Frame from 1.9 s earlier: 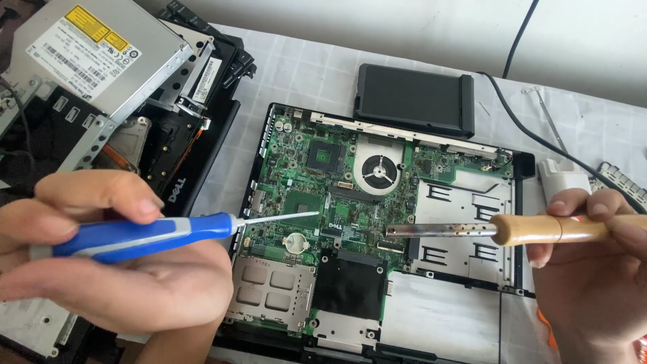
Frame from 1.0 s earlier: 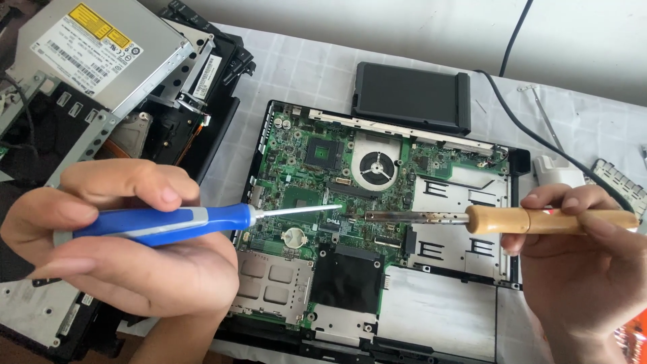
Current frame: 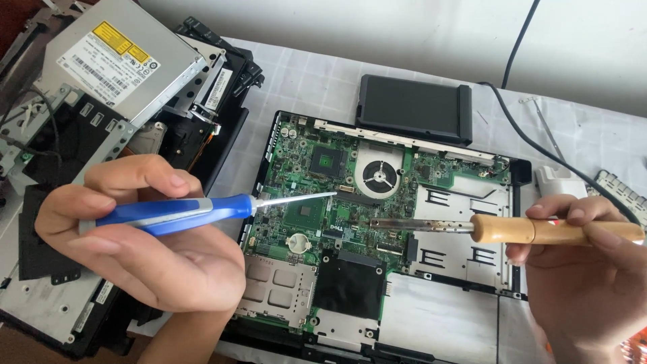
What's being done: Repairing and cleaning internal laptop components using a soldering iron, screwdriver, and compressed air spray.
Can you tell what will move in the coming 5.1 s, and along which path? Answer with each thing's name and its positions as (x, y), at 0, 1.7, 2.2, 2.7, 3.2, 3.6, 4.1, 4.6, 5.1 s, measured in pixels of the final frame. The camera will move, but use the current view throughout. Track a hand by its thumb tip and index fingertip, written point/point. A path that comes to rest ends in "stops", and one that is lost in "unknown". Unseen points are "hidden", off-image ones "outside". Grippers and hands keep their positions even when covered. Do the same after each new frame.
blue and gray screwdriver: (220, 208) (232, 221) (270, 203) (381, 122) (388, 138) (383, 140) (384, 142) stops
wooden-handled soldering iron: (497, 230) (543, 222) (555, 204) (538, 201) (525, 214) (521, 221) (517, 219) (512, 222) (517, 221)
left hand: (97, 225)/(114, 197) (132, 230)/(159, 194) (182, 202)/(175, 170) (361, 101)/(339, 80) (377, 133)/(355, 122) (369, 137)/(350, 122) stops
right hand: (593, 231)/(569, 229) outside/(641, 238) outside/(646, 238) (637, 232)/(615, 232) (621, 260)/(601, 260) (618, 275)/(606, 288) (610, 268)/(590, 262) (604, 274)/(581, 274) (605, 277)/(636, 304)

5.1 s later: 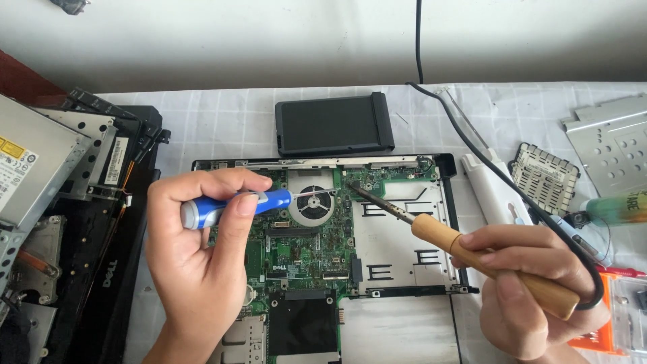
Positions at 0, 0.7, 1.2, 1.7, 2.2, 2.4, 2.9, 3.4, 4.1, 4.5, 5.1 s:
right hand: (515, 271)/(538, 299) (503, 271)/(486, 276) (506, 269)/(490, 275) (506, 271)/(487, 275) (503, 272)/(489, 278) (509, 274)/(503, 290) (508, 274)/(513, 299) (504, 263)/(490, 271) (503, 269)/(484, 274) (493, 280)/(478, 277) (510, 277)/(528, 297)

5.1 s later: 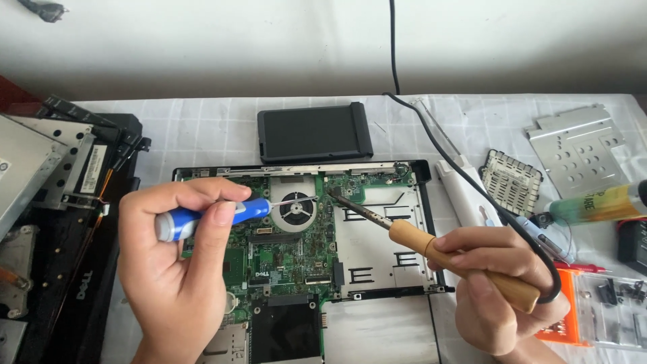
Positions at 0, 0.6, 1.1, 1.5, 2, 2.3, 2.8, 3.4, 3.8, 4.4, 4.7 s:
blue and gray screwdriver: (246, 210) (244, 209) (242, 207) (243, 209) (244, 210) (244, 211) (243, 211) (240, 210) (234, 208) (121, 215) (125, 231)
wooden-handled soldering iron: (407, 236) (410, 233) (407, 234) (412, 235) (411, 238) (404, 240) (400, 248) (405, 247) (404, 248) (458, 228) (477, 231)
left hand: (222, 204)/(200, 204) (216, 203)/(197, 204) (214, 201)/(197, 203) (216, 205)/(196, 206) (216, 206)/(196, 208) (217, 206)/(196, 208) (215, 207)/(195, 209) (209, 206)/(193, 206) (202, 203)/(183, 205) outside/(3, 234) outside
right hand: (480, 273)/(495, 290) (484, 272)/(481, 279) (483, 272)/(478, 280) (493, 272)/(511, 291) (490, 277)/(505, 289) (480, 286)/(522, 303) (466, 292)/(447, 289) (476, 288)/(461, 287) (483, 291)/(476, 303) (573, 246)/(548, 258) (583, 236)/(558, 234)

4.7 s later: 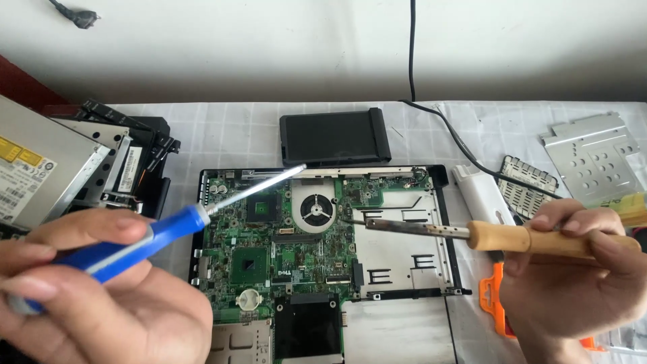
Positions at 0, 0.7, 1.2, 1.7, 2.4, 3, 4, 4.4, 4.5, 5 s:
blue and gray screwdriver: (167, 231) (183, 237) (195, 248) (196, 248) (219, 245) (255, 201) (279, 209) (271, 204) (268, 206) (254, 218)
wooden-handled soldering iron: (493, 237) (487, 240) (488, 237) (487, 239) (485, 236) (445, 223) (434, 228) stops
left hand: (60, 267)/(51, 225) (118, 306)/(69, 247) (57, 266)/(88, 246) (60, 265)/(86, 250) (102, 255)/(115, 235) (218, 198)/(207, 187) (255, 200)/(246, 194) (247, 197)/(238, 187) (244, 199)/(235, 186) (220, 193)/(202, 183)
right hand: (601, 244)/(576, 242) (589, 237)/(560, 235) (588, 233)/(559, 232) (586, 235)/(560, 234) (588, 232)/(559, 232) (524, 255)/(522, 264) (506, 257)/(489, 254) stops

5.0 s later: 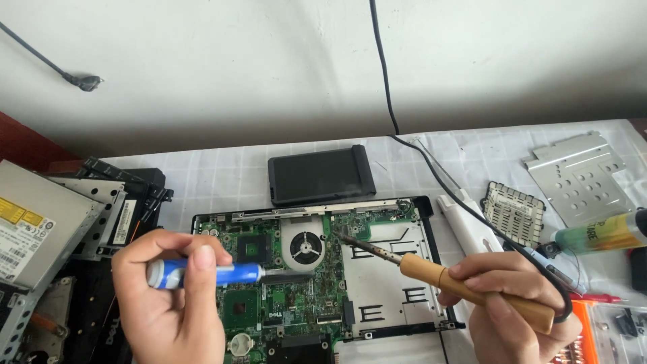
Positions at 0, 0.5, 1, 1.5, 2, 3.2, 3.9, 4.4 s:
blue and gray screwdriver: (236, 274) (212, 260) (232, 241) (233, 244) (241, 246) (246, 251) (194, 262) (166, 275)
wooden-handled soldering iron: (421, 270) (421, 270) (424, 259) (423, 262) (419, 262) (415, 266) (422, 270) (436, 248)
left hand: (202, 253)/(186, 243) (223, 249)/(164, 238) (222, 243)/(172, 232) (221, 249)/(179, 235) (231, 253)/(197, 236) (234, 255)/(200, 241) (164, 263)/(105, 255) (111, 276)/(75, 257)
right hand: (493, 298)/(473, 295) (494, 291)/(473, 291) (498, 282)/(496, 284) (498, 290)/(483, 283) (490, 289)/(474, 283) (482, 292)/(472, 290) (503, 287)/(484, 282) (506, 230)/(480, 237)

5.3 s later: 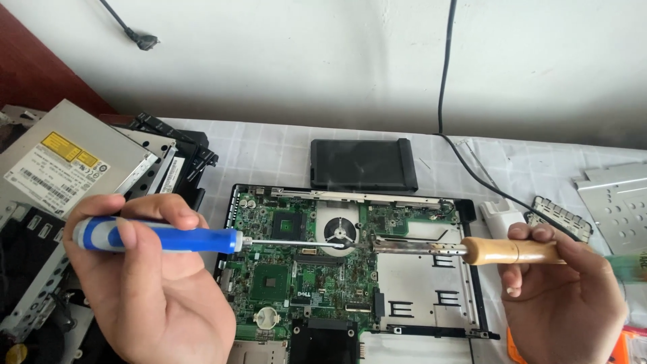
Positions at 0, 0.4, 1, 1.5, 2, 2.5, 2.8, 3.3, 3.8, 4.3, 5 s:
blue and gray screwdriver: (204, 241) (208, 242) (210, 243) (193, 289) (193, 291) (190, 290) (187, 288) (180, 286) (177, 283) (182, 279) (189, 278)
wooden-handled soldering iron: (486, 251) (483, 254) (475, 272) (460, 272) (433, 264) (382, 264) (381, 261) (386, 254) stops
left hand: (132, 227)/(124, 208) (144, 230)/(128, 210) (153, 235)/(101, 224) (169, 302)/(123, 303) (181, 302)/(141, 298) (178, 304)/(149, 297) (177, 305)/(148, 295) (171, 305)/(145, 294) (170, 301)/(145, 290) (171, 297)/(145, 285) (177, 294)/(148, 283)
right hand: (563, 244)/(543, 246) (563, 253)/(539, 250) (616, 279)/(552, 296) (553, 264)/(518, 277) (505, 269)/(477, 264) (443, 271)/(418, 273) (441, 265)/(417, 268) (444, 260)/(423, 262) stops

